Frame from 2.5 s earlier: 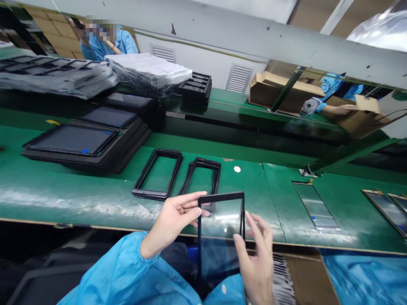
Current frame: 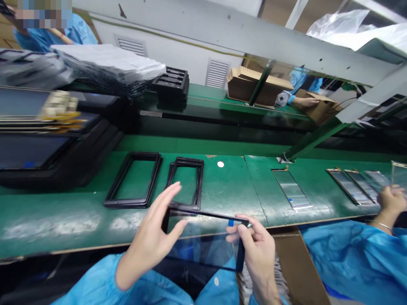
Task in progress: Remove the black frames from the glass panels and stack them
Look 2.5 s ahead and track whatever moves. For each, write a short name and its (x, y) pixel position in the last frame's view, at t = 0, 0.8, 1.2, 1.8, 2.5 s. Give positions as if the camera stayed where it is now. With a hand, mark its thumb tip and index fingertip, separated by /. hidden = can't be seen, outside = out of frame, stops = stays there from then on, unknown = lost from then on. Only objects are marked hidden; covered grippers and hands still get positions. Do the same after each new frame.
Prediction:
glass panel with black frame: (203, 241) (198, 257) (202, 258) (206, 254) (206, 244)
left hand: (186, 214)/(185, 188) (203, 222)/(211, 215) (199, 222)/(203, 219) (200, 235)/(206, 213) (194, 224)/(207, 208)
right hand: (238, 221)/(235, 217) (235, 219)/(221, 214) (236, 216)/(223, 221) (229, 219)/(226, 211) (232, 225)/(231, 218)

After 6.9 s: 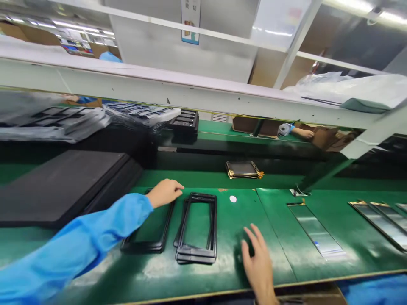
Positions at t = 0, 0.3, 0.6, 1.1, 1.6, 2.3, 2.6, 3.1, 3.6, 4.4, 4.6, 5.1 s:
black-edged glass panel with yellow cable: (316, 230) (316, 231) (299, 250) (282, 298) outside (238, 302) (235, 301) outside outside outside (229, 304) outside
black plastic frame: (198, 225) (197, 222) (198, 216) (229, 262) (230, 296) (234, 295) (233, 296) (227, 303) outside (223, 304) (226, 304) outside
left hand: (183, 189)/(183, 188) (199, 191)/(195, 189) (193, 190)/(190, 184) (211, 240)/(213, 218) (211, 261)/(214, 239) (213, 260)/(212, 234) (212, 257)/(211, 232) (210, 261)/(211, 239) (208, 276)/(209, 253) (210, 269)/(207, 254) (210, 270)/(204, 256) (207, 267)/(208, 240)
right hand: (247, 240)/(247, 228) (304, 235)/(298, 227) (286, 272)/(289, 252) (294, 296)/(306, 267) (255, 292)/(260, 263) (248, 290)/(255, 261) (246, 290)/(254, 259) (253, 279)/(256, 252) (253, 266)/(244, 263) (268, 271)/(260, 278) (266, 271)/(261, 279) (265, 281)/(259, 272)

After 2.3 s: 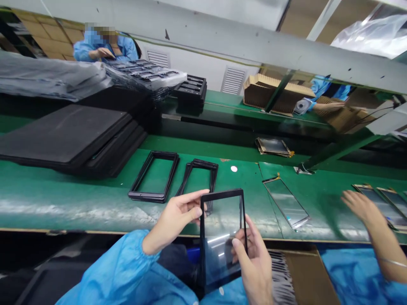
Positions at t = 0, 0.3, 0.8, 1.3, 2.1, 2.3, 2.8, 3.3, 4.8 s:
black-edged glass panel with yellow cable: (224, 240) (222, 240) (216, 242) (217, 255) (214, 243) (216, 242) (215, 244) (210, 255) (215, 235)
black plastic frame: (222, 238) (221, 239) (215, 242) (213, 256) (212, 243) (214, 243) (213, 245) (209, 255) (214, 236)
left hand: (205, 209)/(208, 190) (205, 207)/(207, 189) (203, 210)/(206, 195) (200, 220)/(203, 205) (203, 216)/(201, 206) (203, 216)/(199, 207) (200, 215)/(203, 194) (221, 234)/(232, 227) (199, 212)/(196, 198)
right hand: (235, 236)/(245, 217) (233, 236)/(244, 216) (241, 229)/(247, 210) (242, 218)/(235, 216) (256, 224)/(247, 230) (254, 225)/(248, 230) (252, 231)/(247, 225) (234, 234)/(229, 217) (255, 227)/(251, 216)

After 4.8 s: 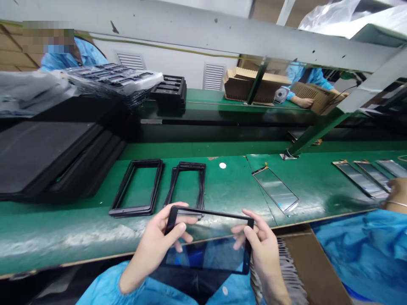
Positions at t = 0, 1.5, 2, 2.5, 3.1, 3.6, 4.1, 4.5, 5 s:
black-edged glass panel with yellow cable: (207, 241) outside stops
black plastic frame: (207, 241) outside stops
black-edged glass panel with yellow cable: (275, 190) (275, 190) (264, 210) (253, 222) (221, 253) (212, 258) (209, 253) (208, 258) (223, 269)
black plastic frame: (187, 188) (187, 188) (184, 193) (189, 207) (213, 237) (217, 240) (218, 240) (216, 247) (215, 263)
left hand: (187, 220)/(184, 204) outside (177, 155)/(175, 152) (181, 180)/(182, 163) (191, 212)/(195, 195) (195, 218)/(196, 197) (195, 215)/(195, 194) (196, 218)/(196, 199) (197, 233)/(199, 214)

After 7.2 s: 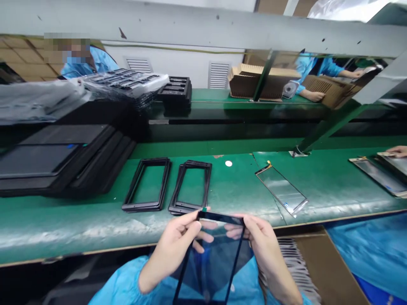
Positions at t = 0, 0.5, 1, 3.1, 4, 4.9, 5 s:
black-edged glass panel with yellow cable: (209, 261) (210, 261) (216, 245) (64, 130) stops
black plastic frame: (209, 261) (210, 260) (216, 245) (64, 131) stops
black-edged glass panel with yellow cable: (281, 190) (281, 190) (281, 190) (281, 190) (276, 221) (225, 238) (224, 240)
black plastic frame: (191, 186) (191, 186) (191, 186) (191, 186) (192, 194) (222, 234) (223, 234)
left hand: (204, 219)/(211, 212) (202, 229)/(204, 206) (195, 225)/(194, 208) (132, 138)/(131, 135) (181, 169)/(182, 153) (198, 210)/(201, 190) (199, 210)/(202, 190)
right hand: (242, 214)/(230, 217) (234, 215)/(226, 228) (261, 213)/(245, 209) (242, 195)/(238, 189) (280, 227)/(295, 206) (235, 231)/(245, 209) (235, 230)/(245, 208)

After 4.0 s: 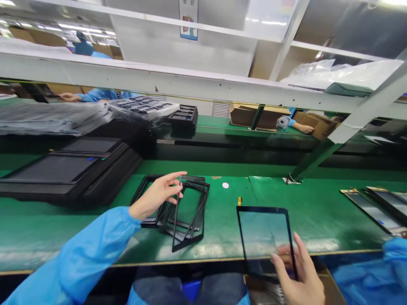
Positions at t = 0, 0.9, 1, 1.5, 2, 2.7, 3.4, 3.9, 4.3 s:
black-edged glass panel with yellow cable: (267, 246) (217, 258) (215, 258) (213, 258) (212, 259) (212, 255) (211, 271) (207, 267) (208, 249)
black plastic frame: (189, 213) (214, 256) (216, 258) (216, 262) (216, 263) (215, 260) (212, 282) (208, 278) (210, 256)
left hand: (183, 188)/(186, 173) (194, 226)/(199, 208) (195, 226)/(199, 208) (194, 228)/(198, 208) (194, 227)/(196, 208) (194, 226)/(197, 207) (195, 242)/(199, 224) (204, 265)/(218, 240) (191, 231)/(193, 225)
right hand: (272, 255)/(287, 233) (227, 253)/(239, 232) (227, 252)/(238, 231) (226, 255)/(237, 233) (225, 254)/(237, 233) (224, 253)/(236, 232) (235, 233)/(232, 227) (216, 245)/(216, 226) (249, 235)/(242, 240)

